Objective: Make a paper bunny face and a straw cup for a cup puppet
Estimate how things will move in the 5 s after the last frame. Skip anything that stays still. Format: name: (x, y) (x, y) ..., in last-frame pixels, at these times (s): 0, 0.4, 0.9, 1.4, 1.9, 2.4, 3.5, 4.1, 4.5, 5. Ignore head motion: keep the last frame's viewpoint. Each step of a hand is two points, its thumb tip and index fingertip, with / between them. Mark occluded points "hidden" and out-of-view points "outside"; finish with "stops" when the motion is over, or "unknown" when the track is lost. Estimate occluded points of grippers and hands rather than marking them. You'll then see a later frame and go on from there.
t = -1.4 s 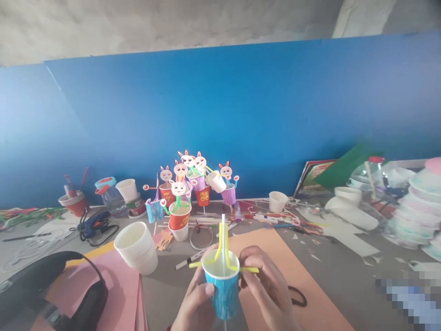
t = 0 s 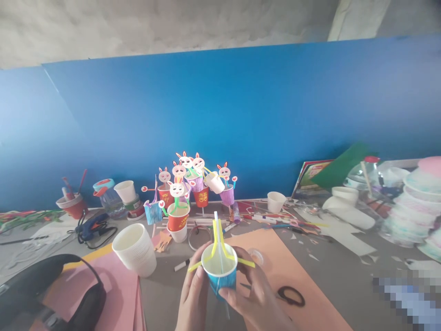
left hand: (199, 262)/(206, 245) (193, 259)/(207, 244) (188, 259)/(204, 243) (212, 273)/(213, 253) (210, 280)/(211, 256) (207, 276)/(210, 254) (205, 271)/(208, 253) (211, 280)/(212, 255) (212, 281)/(214, 257) (201, 273)/(201, 252)
right hand: (224, 287)/(219, 252) (224, 287)/(220, 254) (224, 290)/(222, 254) (221, 282)/(219, 253) (232, 277)/(229, 263) (237, 265)/(237, 275) (239, 261)/(239, 270) (230, 277)/(231, 257) (232, 274)/(231, 267) (243, 260)/(244, 277)

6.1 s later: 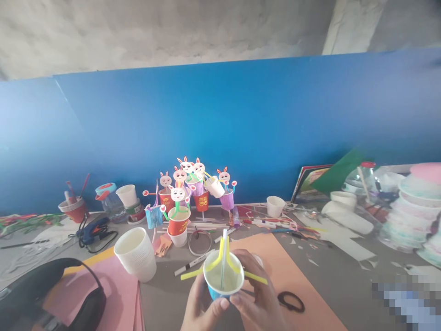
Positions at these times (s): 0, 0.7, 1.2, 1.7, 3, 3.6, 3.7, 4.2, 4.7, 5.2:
blue paper cup with yellow straws: (223, 280) (226, 290) (227, 292) (226, 290) (221, 276) (216, 273) (216, 273) (218, 280) (215, 274) (223, 283)
left hand: (224, 297)/(219, 262) (224, 315)/(214, 267) unknown
right hand: (232, 295)/(225, 266) (231, 321)/(230, 265) (233, 321)/(234, 266) (237, 320)/(236, 264) (225, 277)/(221, 265) (225, 272)/(219, 269) (226, 271)/(219, 268) (233, 258)/(231, 279) (236, 254)/(242, 268) (257, 269)/(254, 266)

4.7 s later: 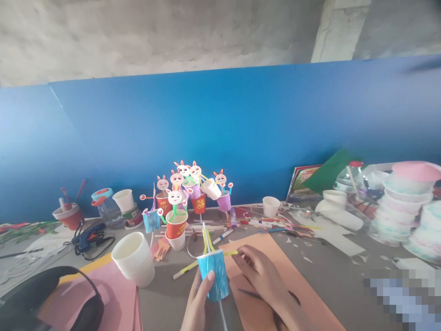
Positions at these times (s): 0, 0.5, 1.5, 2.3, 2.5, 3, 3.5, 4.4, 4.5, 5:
blue paper cup with yellow straws: (214, 276) (221, 284) (217, 279) (226, 287) (228, 287) (226, 285) (226, 292) stops
small roll of clear tape: hidden hidden hidden (248, 241) (245, 244) (240, 247) (224, 275) (218, 264) stops
left hand: (211, 270)/(216, 260) (218, 283)/(218, 261) (213, 271)/(216, 261) (230, 281)/(227, 285) (227, 282)/(223, 286) (218, 274)/(214, 281) (222, 287)/(219, 260) (212, 281)/(217, 274) (211, 279)/(215, 278) (210, 278)/(216, 287)
right hand: (233, 255)/(239, 268) (255, 268)/(251, 266) (233, 264)/(239, 274) (253, 236)/(255, 254) (249, 239)/(251, 254) (244, 245)/(244, 257) (230, 276)/(234, 286) (222, 284)/(221, 283) stops

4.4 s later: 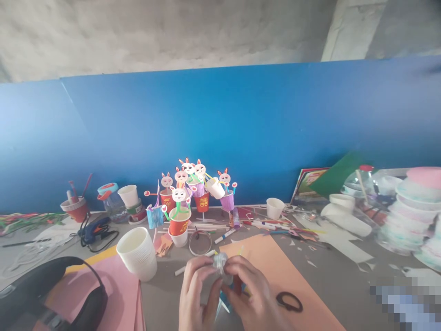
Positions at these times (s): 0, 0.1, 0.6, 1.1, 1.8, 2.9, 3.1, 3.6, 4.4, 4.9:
small roll of clear tape: (220, 263) (220, 262) (220, 266) (223, 264) (225, 264) (224, 267) (223, 268) (231, 260) (227, 258) (228, 258)
left hand: (213, 279)/(219, 273) (212, 278)/(217, 276) (212, 277)/(218, 286) (215, 275)/(219, 279) (214, 276)/(219, 283) (211, 274)/(215, 283) (210, 272)/(213, 280) (212, 277)/(216, 285) (210, 274)/(213, 283) (209, 274)/(212, 282)
right hand: (224, 283)/(222, 282) (225, 283)/(222, 280) (225, 283)/(222, 279) (226, 280)/(223, 276) (228, 278)/(225, 274) (226, 280)/(227, 270) (225, 283)/(219, 264) (229, 275)/(229, 264) (233, 272)/(223, 263) (234, 274)/(224, 269)

